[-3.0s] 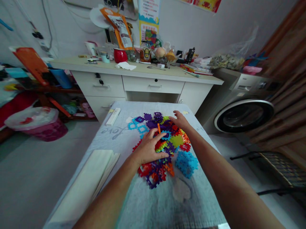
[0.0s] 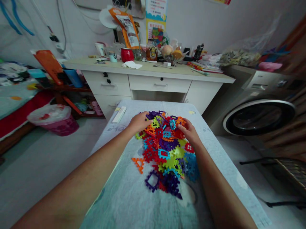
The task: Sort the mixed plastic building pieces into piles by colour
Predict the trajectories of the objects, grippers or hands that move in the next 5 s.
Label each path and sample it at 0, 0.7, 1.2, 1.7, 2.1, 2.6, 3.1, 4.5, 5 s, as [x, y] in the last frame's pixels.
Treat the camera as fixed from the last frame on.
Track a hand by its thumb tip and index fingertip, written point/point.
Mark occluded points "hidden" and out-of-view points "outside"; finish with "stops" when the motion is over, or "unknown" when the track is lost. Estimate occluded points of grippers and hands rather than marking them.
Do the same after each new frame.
left hand: [152, 120]/[149, 115] [159, 118]/[155, 117] [161, 130]/[162, 128] [147, 149]/[149, 130] [150, 138]/[153, 130] [164, 141]/[164, 133] [152, 146]/[148, 134] [148, 139]/[143, 126] [162, 136]/[157, 122]

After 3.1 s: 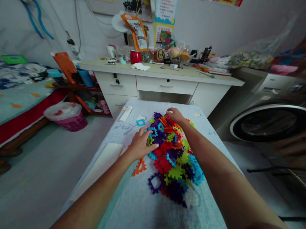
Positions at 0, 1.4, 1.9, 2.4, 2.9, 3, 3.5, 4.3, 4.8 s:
pile of colourful plastic building pieces: [170, 155] [170, 152] [171, 154] [171, 153] [169, 153] [169, 153] [169, 153] [169, 147] [167, 141]
left hand: [156, 145]/[153, 134] [153, 139]/[148, 125] [166, 136]/[162, 123] [167, 118]/[164, 117] [161, 120]/[157, 115] [160, 122]/[157, 117] [158, 135]/[156, 130] [168, 203]/[176, 164] [169, 171]/[171, 151]
right hand: [166, 112]/[166, 111] [184, 128]/[188, 124] unknown

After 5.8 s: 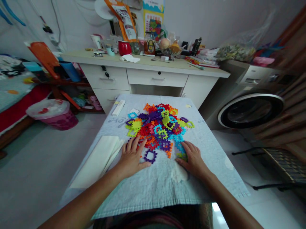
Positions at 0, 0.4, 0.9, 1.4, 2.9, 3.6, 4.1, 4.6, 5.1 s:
left hand: [149, 163]/[146, 140] [155, 159]/[155, 142] [156, 128]/[155, 119] [162, 124]/[163, 113] [155, 123]/[158, 114] [168, 116]/[168, 105] [135, 121]/[132, 118] [149, 124]/[144, 114] [152, 137]/[144, 118]
right hand: [177, 159]/[180, 143] [178, 151]/[177, 141] [166, 120]/[168, 113] [178, 120]/[179, 118] [178, 121]/[179, 116] [171, 122]/[168, 119] [170, 104]/[172, 104] [160, 113]/[161, 111] [164, 114]/[162, 109]

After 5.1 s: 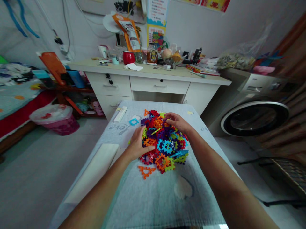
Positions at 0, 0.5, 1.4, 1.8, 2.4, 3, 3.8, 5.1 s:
left hand: [154, 146]/[145, 126] [146, 179]/[143, 143] [155, 155]/[145, 134] [154, 150]/[149, 134] [150, 146]/[148, 135] [149, 109]/[147, 108] [161, 114]/[159, 119] [171, 155]/[160, 133]
right hand: [166, 122]/[164, 117] [180, 137]/[182, 130] [175, 175]/[178, 143] [169, 154]/[172, 132] [164, 118]/[167, 110] [175, 122]/[176, 117] [172, 124]/[173, 116] [173, 120]/[173, 116]

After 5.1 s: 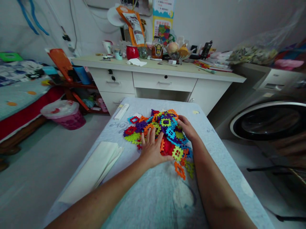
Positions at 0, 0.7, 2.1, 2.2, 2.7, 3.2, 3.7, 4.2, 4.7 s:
pile of colourful plastic building pieces: [163, 137] [162, 137] [160, 141] [160, 141] [158, 143] [160, 141] stops
left hand: [172, 158]/[162, 133] [146, 126]/[142, 123] [140, 121]/[139, 120] [140, 121]/[138, 119] [139, 121]/[137, 119] [140, 122]/[137, 119] stops
right hand: [177, 120]/[176, 116] [168, 124]/[168, 121] [164, 117]/[166, 122] [163, 113]/[165, 117] [145, 114]/[148, 113] [182, 121]/[180, 118] [191, 131]/[191, 127] [189, 133]/[187, 130] [185, 133]/[181, 130]

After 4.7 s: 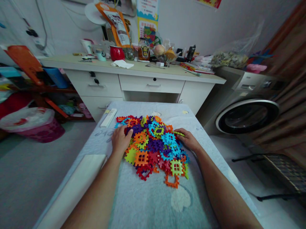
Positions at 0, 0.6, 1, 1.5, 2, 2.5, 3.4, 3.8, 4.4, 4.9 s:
lime green plastic frame piece: [179, 134] [186, 131] [185, 129] [180, 114] stops
orange plastic frame piece: [169, 128] [169, 128] [169, 128] [169, 128] [169, 128] [169, 128] [187, 118] [186, 124] stops
right hand: [177, 135]/[173, 132] [183, 131]/[182, 127] [183, 131]/[181, 126] [177, 115]/[184, 108] [177, 118]/[176, 116] [178, 116]/[177, 114] [190, 120]/[190, 119] [188, 128]/[187, 122] [184, 126]/[183, 123] [172, 136]/[172, 136]

